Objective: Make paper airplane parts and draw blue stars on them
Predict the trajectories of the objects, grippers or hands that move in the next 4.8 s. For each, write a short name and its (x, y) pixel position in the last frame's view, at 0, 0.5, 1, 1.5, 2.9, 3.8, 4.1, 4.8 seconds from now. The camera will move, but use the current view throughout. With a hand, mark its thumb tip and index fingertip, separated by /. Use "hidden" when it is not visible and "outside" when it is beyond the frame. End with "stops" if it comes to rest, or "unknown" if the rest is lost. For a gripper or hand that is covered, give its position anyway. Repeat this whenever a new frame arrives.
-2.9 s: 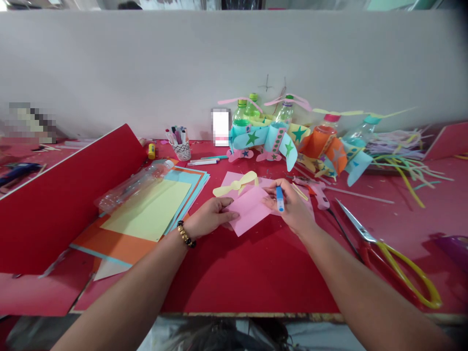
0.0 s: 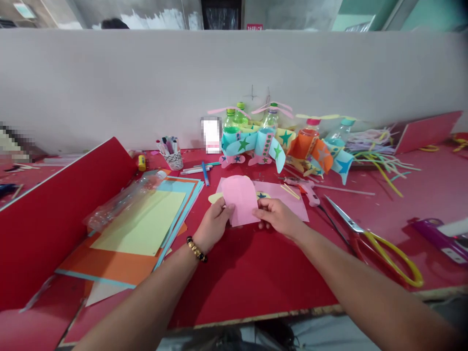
pink paper wing with rounded end: (241, 201) (244, 211) (245, 212) (246, 210) (247, 208) (252, 241) (255, 242) (261, 236)
pink paper wing with rounded end: (240, 199) (243, 209) (244, 210) (243, 208) (243, 205) (216, 214) stops
left hand: (238, 204)/(238, 204) (235, 206)/(228, 205) (235, 206)/(228, 208) (234, 211)/(231, 210) (237, 213)/(235, 211) (204, 213)/(196, 217) (248, 244)/(251, 237) (266, 255)/(263, 255)
right hand: (251, 211)/(256, 215) (256, 215)/(265, 220) (257, 214)/(262, 216) (265, 211)/(265, 212) (267, 201)/(260, 192) (263, 223)/(267, 219) (293, 194)/(290, 190) (288, 204)/(285, 203)

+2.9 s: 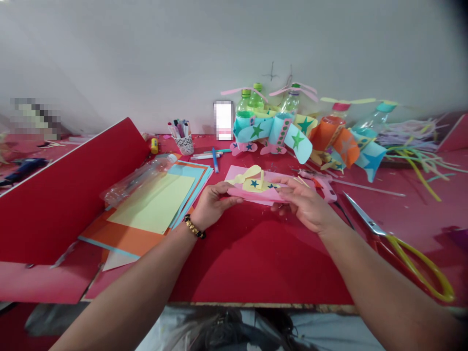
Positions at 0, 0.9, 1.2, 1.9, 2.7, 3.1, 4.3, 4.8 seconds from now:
pink paper wing with rounded end: (256, 197) (258, 231) (262, 233) (267, 225) stops
pink paper wing with rounded end: (252, 194) (224, 200) stops
thin yellow paper strip: (299, 182) (299, 182) (299, 182) (296, 191) (278, 227) stops
pink hot glue gun: (323, 183) (323, 183) (323, 183) (323, 183) (323, 183) (325, 183) (345, 196) (331, 201)
left hand: (246, 201)/(243, 199) (211, 198)/(203, 201) (255, 233)/(258, 226) (273, 246)/(269, 245) (268, 239)/(282, 231) (269, 237)/(282, 232) (268, 241)/(283, 235) (268, 243)/(285, 236)
right hand: (279, 191)/(272, 182) (272, 214)/(276, 210) (307, 187)/(304, 183) (300, 198)/(297, 196) (319, 192)/(323, 192) (321, 191)/(327, 196) (336, 210)/(337, 235) (318, 216)/(319, 233)

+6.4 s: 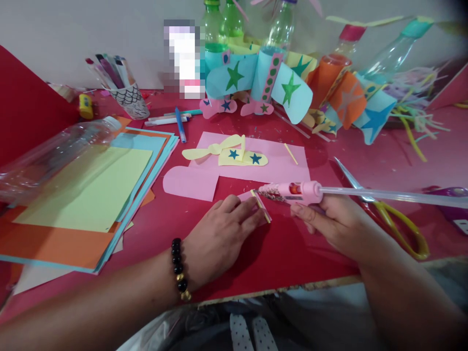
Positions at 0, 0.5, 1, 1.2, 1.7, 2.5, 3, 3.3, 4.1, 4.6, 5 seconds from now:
pink hot glue gun: (295, 192) (296, 192) (301, 198) (305, 202) (311, 211) (322, 225) (313, 211) (344, 183) (374, 168) (363, 177) (365, 179)
right hand: (293, 204)/(290, 213) (292, 203)/(285, 201) (298, 210)/(284, 194) (302, 215)/(286, 203) (310, 226)/(292, 201) (322, 245)/(303, 211) (313, 227)/(297, 211) (339, 193)/(343, 210) (365, 172)/(377, 187) (363, 183)/(370, 181) (272, 224)/(272, 227)

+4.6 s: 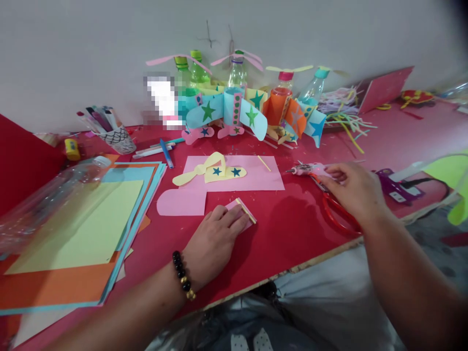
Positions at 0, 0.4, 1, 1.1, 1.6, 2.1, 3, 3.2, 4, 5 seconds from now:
right hand: (317, 177)/(323, 175) (257, 224)/(258, 226) (260, 221)/(259, 226) (260, 221)/(259, 226) (260, 219)/(259, 226) (264, 217)/(257, 222) (266, 227)/(252, 221) (266, 228)/(254, 222) (266, 228)/(255, 227) (263, 226)/(254, 226)

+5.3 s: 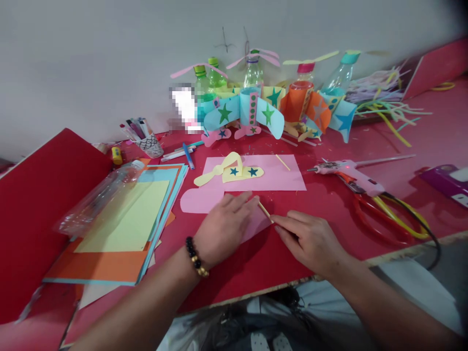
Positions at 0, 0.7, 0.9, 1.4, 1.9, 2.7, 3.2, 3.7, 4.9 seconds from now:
pink paper wing with rounded end: (254, 222) (254, 222) (254, 222) (254, 222) (254, 222) (247, 219) (241, 210) (241, 211) (235, 214)
pink paper wing with rounded end: (201, 201) (205, 200) (212, 194) (263, 230) (285, 241) (295, 240) (283, 226) (296, 221) (302, 238)
thin yellow paper strip: (265, 211) (265, 211) (265, 211) (265, 211) (265, 211) (263, 204) (256, 194) (258, 198) hidden
left hand: (248, 215)/(259, 201) (199, 198)/(198, 195) (207, 187)/(202, 195) (250, 225)/(247, 223) (251, 251)/(259, 229) (241, 225)/(237, 207) (238, 219)/(229, 205) (237, 208)/(216, 217) (229, 201)/(238, 205)
right hand: (281, 226)/(270, 218) (280, 228)/(271, 220) (282, 226)/(274, 218) (288, 224)/(282, 224) (311, 228)/(308, 239) (322, 230)/(318, 239) (315, 229)/(306, 230) (308, 219)/(303, 208) (306, 212)/(307, 218)

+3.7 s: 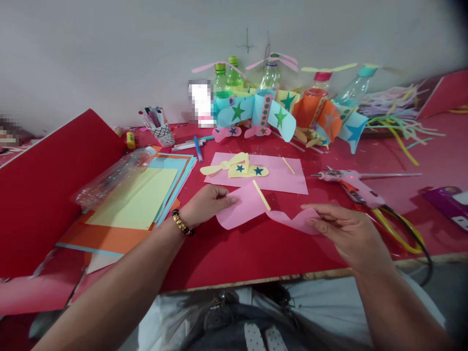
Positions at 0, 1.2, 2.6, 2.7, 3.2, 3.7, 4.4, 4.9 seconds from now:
pink paper wing with rounded end: (244, 205) (238, 206) (234, 193) (232, 195) (231, 200) stops
pink paper wing with rounded end: (295, 220) (299, 237) (293, 223) (292, 221) (275, 232) (268, 222) (273, 222) (273, 222)
thin yellow paper strip: (261, 195) hidden (250, 180) (249, 184) (246, 188) stops
thin yellow paper strip: (289, 166) (289, 166) (289, 166) (289, 166) (289, 166) (289, 166) (283, 163) (282, 215)
left hand: (240, 201)/(220, 207) (234, 194)/(242, 199) (230, 185)/(228, 190) (230, 187)/(223, 194) (239, 194)/(243, 194) (277, 264)/(278, 239) (284, 256)/(279, 240) (273, 241)/(277, 235)
right hand: (306, 220)/(303, 209) (305, 213)/(306, 219) (305, 212)/(301, 209) (306, 213)/(303, 207) (305, 229)/(289, 236) (304, 227)/(286, 224) (292, 166)/(291, 165) (290, 224)/(292, 231)

